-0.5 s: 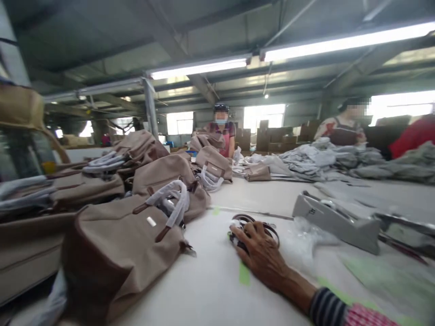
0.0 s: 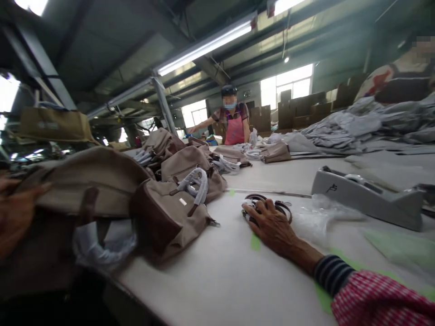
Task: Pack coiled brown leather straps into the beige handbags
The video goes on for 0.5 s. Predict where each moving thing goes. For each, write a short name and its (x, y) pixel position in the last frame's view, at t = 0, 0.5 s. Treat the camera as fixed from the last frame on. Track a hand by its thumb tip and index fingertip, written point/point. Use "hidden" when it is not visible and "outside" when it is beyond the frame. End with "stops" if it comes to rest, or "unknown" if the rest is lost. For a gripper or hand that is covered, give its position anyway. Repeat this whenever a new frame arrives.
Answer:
beige handbag with wrapped handles: (148, 196) (178, 175)

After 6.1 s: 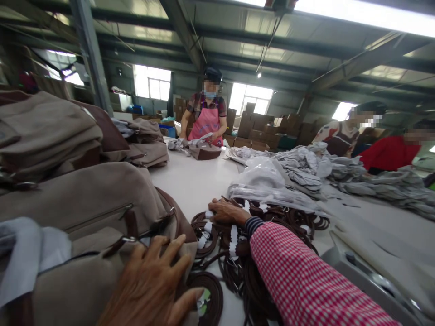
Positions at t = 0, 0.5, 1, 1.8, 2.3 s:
beige handbag with wrapped handles: (92, 237) outside hidden outside hidden
coiled brown leather strap: (203, 297) outside outside outside outside
left hand: (197, 287)/(194, 263) (192, 273)/(190, 273) unknown
right hand: (210, 219)/(209, 214) outside outside outside outside

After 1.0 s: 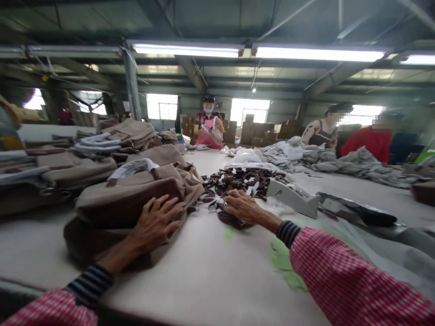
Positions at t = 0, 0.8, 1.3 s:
beige handbag with wrapped handles: (136, 195) (142, 193) (146, 197)
left hand: (178, 220)/(184, 209) (169, 220)/(178, 213) (165, 227)/(173, 210)
right hand: (226, 213)/(223, 211) (226, 230)/(222, 207) (230, 226)/(222, 207)

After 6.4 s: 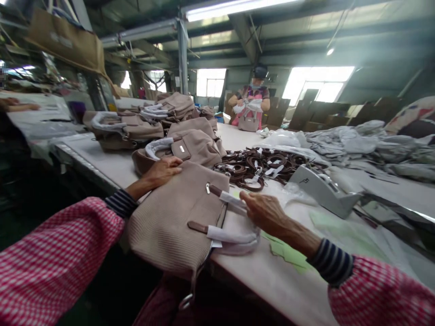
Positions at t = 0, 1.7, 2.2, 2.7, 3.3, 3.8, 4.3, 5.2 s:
beige handbag with wrapped handles: (180, 217) (193, 176) (178, 219) (198, 220) (187, 223) (193, 235) (201, 190) (208, 211)
right hand: (252, 207)/(245, 204) (281, 232)/(263, 217) (258, 188)/(252, 196) (238, 175)/(245, 182) (231, 183)/(237, 186) (240, 174)/(238, 191) unknown

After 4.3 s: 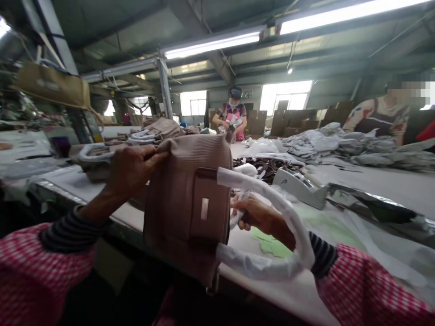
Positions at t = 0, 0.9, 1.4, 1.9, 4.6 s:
beige handbag with wrapped handles: (190, 204) (198, 221) (184, 233) (176, 237) (198, 240)
left hand: (168, 153)/(155, 167) (183, 184)/(182, 204) (190, 208)/(191, 195) unknown

